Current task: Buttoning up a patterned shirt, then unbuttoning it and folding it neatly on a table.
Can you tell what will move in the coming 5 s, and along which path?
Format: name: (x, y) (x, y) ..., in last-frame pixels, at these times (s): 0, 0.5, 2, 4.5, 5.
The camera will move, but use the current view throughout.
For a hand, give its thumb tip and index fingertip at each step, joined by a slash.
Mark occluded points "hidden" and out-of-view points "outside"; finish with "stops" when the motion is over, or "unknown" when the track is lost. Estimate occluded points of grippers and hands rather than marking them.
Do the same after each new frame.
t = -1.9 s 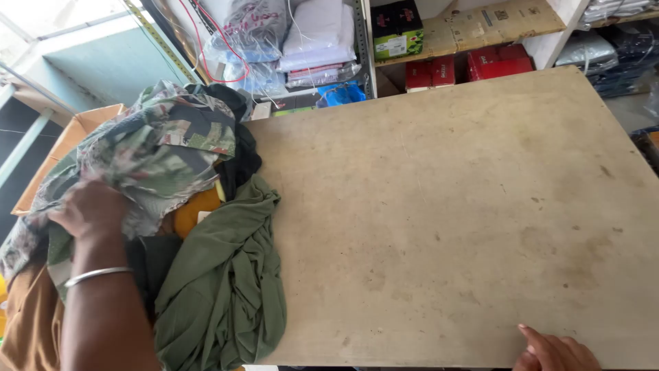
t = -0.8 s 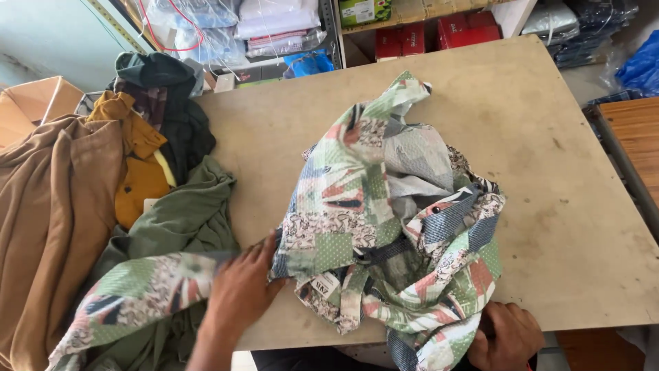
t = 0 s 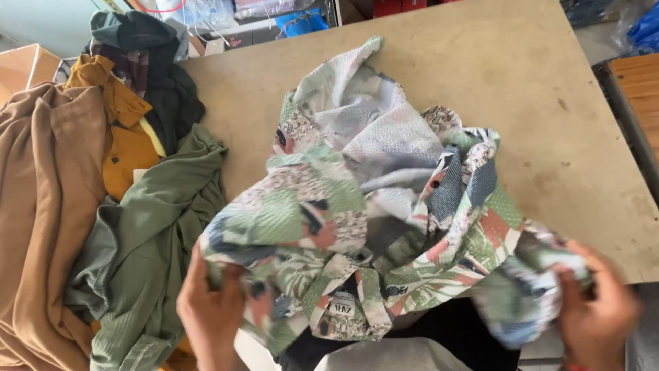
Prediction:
green patchwork patterned shirt: (376, 216) (378, 225) (399, 234) (436, 301) (450, 317)
left hand: (232, 260)/(207, 236) (270, 340)/(265, 326) unknown
right hand: (560, 262)/(576, 254) (496, 298)/(505, 259) (308, 354)/(270, 303) unknown

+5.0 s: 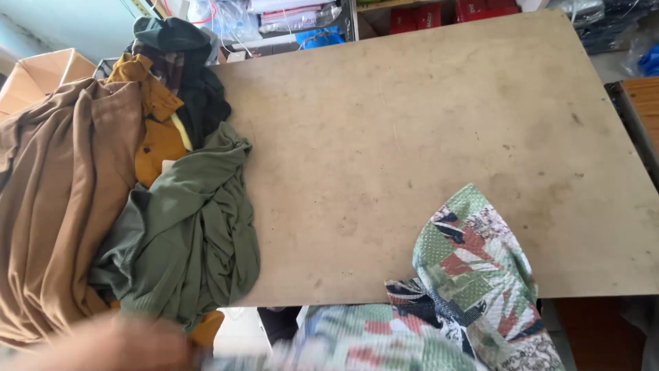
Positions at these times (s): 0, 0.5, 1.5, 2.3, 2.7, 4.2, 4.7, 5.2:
green patchwork patterned shirt: (453, 314) (410, 183) (418, 163) (409, 172) (412, 178) (404, 239) (397, 249) (463, 172)
left hand: (147, 306)/(172, 273) (308, 264)/(306, 185) (391, 318)/(407, 295) (372, 267)/(359, 229) (374, 270)/(365, 238) (218, 259)/(220, 215) (261, 202)/(252, 206) (321, 70)/(323, 66)

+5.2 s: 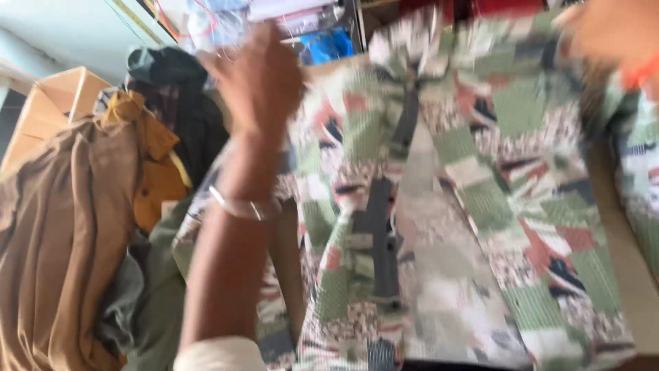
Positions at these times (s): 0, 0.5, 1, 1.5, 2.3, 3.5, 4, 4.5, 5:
green patchwork patterned shirt: (438, 175) (426, 113) (417, 89) (403, 110) (393, 114) (395, 122) (397, 119) stops
left hand: (274, 66)/(276, 61) (392, 88)/(379, 50) (384, 83)/(384, 71) (384, 83)/(381, 80) (387, 83)/(383, 78) (389, 84)/(392, 77) stops
right hand: (491, 97)/(499, 63) (415, 78)/(434, 75) (416, 73)/(423, 63) (414, 75)/(422, 74) (405, 80)/(407, 81) (412, 85)/(413, 86) (412, 83)/(411, 82) (415, 81)/(410, 83) (405, 82)/(403, 83)

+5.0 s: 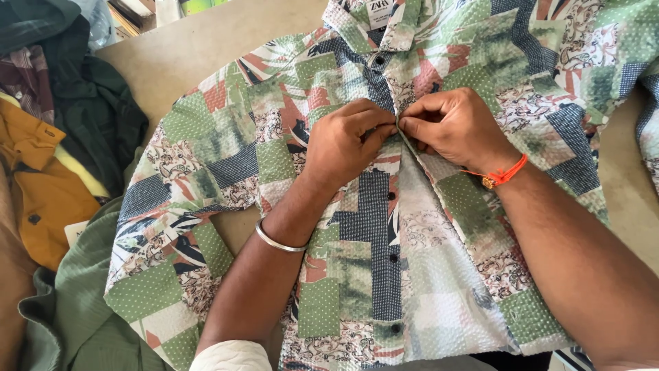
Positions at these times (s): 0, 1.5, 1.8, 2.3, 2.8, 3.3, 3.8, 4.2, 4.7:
green patchwork patterned shirt: (402, 191) (401, 183) (397, 185) (399, 181) (399, 180) (399, 179) (399, 180) (398, 184) (401, 173)
left hand: (392, 129)/(390, 118) (387, 121)/(384, 113) (384, 121)/(387, 110) (381, 115)/(383, 105) (381, 115)/(385, 106) (386, 123)/(390, 110) (386, 115)/(383, 104) (382, 116)/(379, 108) (381, 100)/(378, 93)
right hand: (403, 125)/(399, 123) (396, 116)/(396, 114) (399, 115)/(399, 113) (397, 114)/(396, 111) (396, 118)/(396, 113) (398, 114)/(396, 113) (396, 110)/(393, 110) (395, 114)/(394, 111) (389, 102)/(391, 103)

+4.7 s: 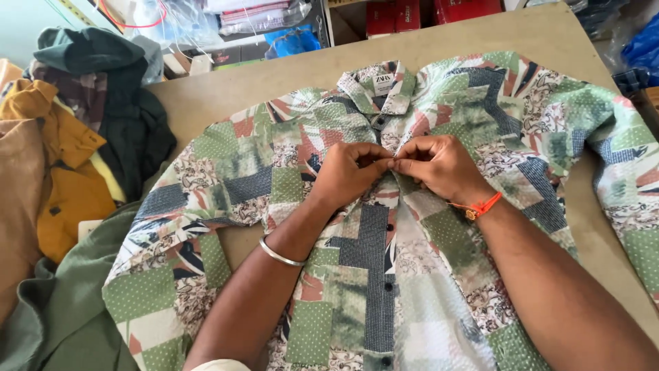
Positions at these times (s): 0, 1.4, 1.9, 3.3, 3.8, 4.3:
green patchwork patterned shirt: (396, 225) (397, 228) (398, 227) (417, 302) (387, 238) (393, 215)
left hand: (389, 162)/(388, 157) (385, 168)/(384, 151) (386, 163)/(386, 142) (227, 214)/(213, 198) (379, 183)/(366, 139) (369, 186)/(365, 158)

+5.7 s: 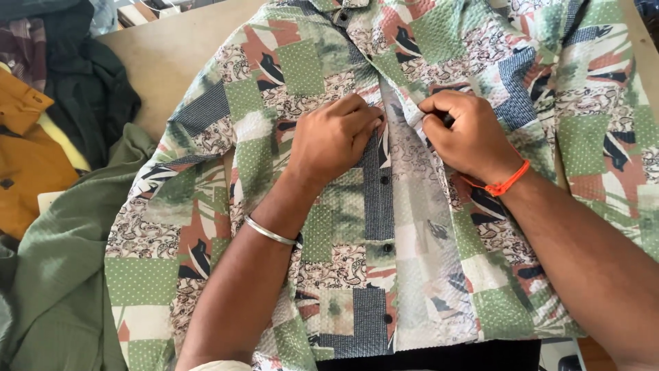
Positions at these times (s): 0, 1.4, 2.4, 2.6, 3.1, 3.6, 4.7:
left hand: (375, 123)/(377, 117) (381, 122)/(383, 115) (388, 123)/(389, 117) (387, 124)/(389, 117) (387, 123)/(392, 113) (389, 124)/(391, 113) (392, 126)/(390, 119)
right hand: (429, 115)/(422, 110) (415, 122)/(411, 121) (408, 128)/(409, 122) (409, 126)/(409, 121) (411, 124)/(409, 127) (410, 117)/(404, 122) (405, 127)/(404, 123)

